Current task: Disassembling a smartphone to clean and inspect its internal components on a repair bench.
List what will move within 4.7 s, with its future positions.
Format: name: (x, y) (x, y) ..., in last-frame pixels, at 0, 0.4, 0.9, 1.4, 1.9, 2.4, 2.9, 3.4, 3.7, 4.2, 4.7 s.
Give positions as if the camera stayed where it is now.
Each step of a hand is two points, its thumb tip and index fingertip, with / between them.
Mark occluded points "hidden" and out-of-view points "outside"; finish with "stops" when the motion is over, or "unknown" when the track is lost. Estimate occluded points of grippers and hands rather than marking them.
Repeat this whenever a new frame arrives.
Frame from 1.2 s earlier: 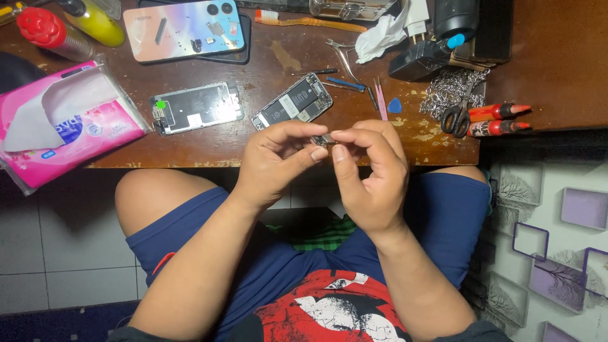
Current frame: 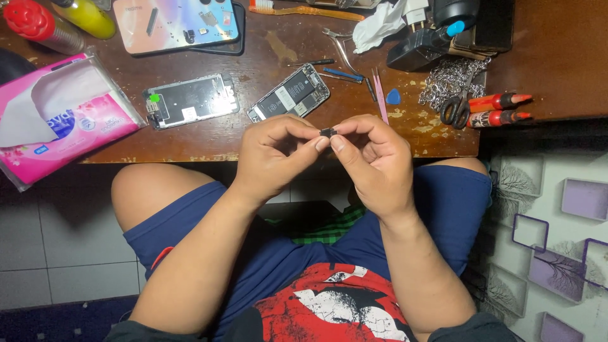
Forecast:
small black phone component with flex cable: (328, 132) (327, 133) (327, 134) (328, 134) (329, 133) (329, 132) (332, 130) (325, 126) (325, 124) (321, 122) (327, 120)
left hand: (325, 142)/(322, 137) (325, 141)/(323, 136) (325, 143)/(323, 141) (325, 142)/(323, 142) (331, 145)/(329, 130) (326, 139)/(329, 126) (324, 136)/(332, 119) (318, 130)/(323, 114) (317, 129)/(318, 111) (313, 122)/(315, 105) (317, 127)/(320, 113)
right hand: (334, 138)/(335, 130) (340, 137)/(341, 134) (341, 136)/(342, 138) (338, 136)/(339, 141) (341, 135)/(339, 134) (334, 133)/(339, 132) (338, 132)/(337, 138) (350, 126)/(354, 107) (332, 128)/(334, 114) (341, 125)/(335, 122) (329, 131)/(333, 129)

